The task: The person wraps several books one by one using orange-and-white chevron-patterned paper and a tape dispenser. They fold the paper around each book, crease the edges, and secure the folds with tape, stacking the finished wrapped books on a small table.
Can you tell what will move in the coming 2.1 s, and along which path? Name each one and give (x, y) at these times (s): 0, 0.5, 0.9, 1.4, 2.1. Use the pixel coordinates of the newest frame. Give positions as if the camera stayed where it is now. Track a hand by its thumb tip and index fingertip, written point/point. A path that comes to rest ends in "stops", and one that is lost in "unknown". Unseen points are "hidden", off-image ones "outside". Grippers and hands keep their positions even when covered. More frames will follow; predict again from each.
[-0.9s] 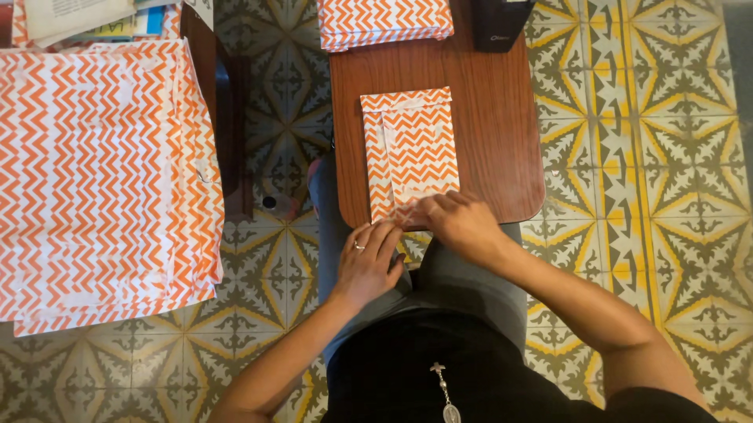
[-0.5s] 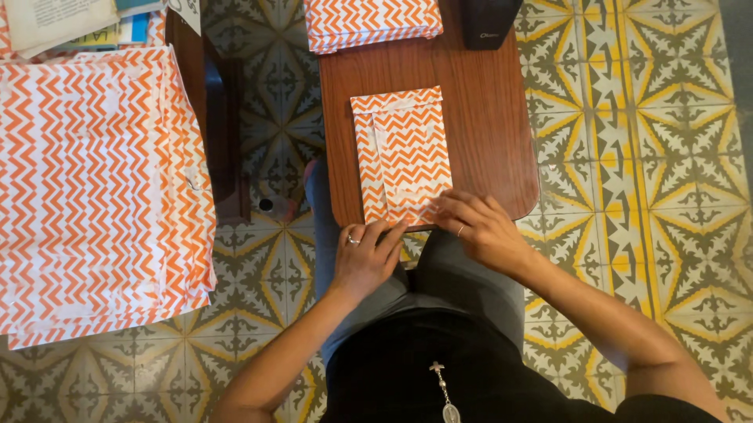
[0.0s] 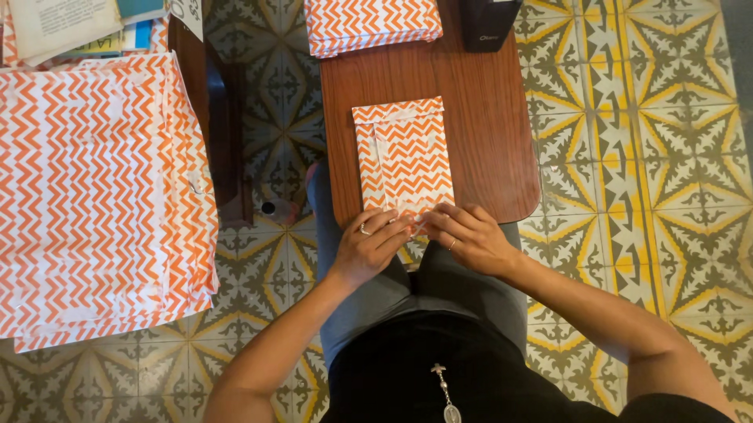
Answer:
left hand: (408, 236)/(409, 233) (407, 222)/(407, 221) (398, 221)/(397, 207) (383, 203)/(363, 196) (417, 252)/(420, 220)
right hand: (435, 232)/(429, 230) (417, 226)/(419, 222) (412, 220)/(413, 217) (413, 217)/(412, 211) (435, 211)/(441, 206)

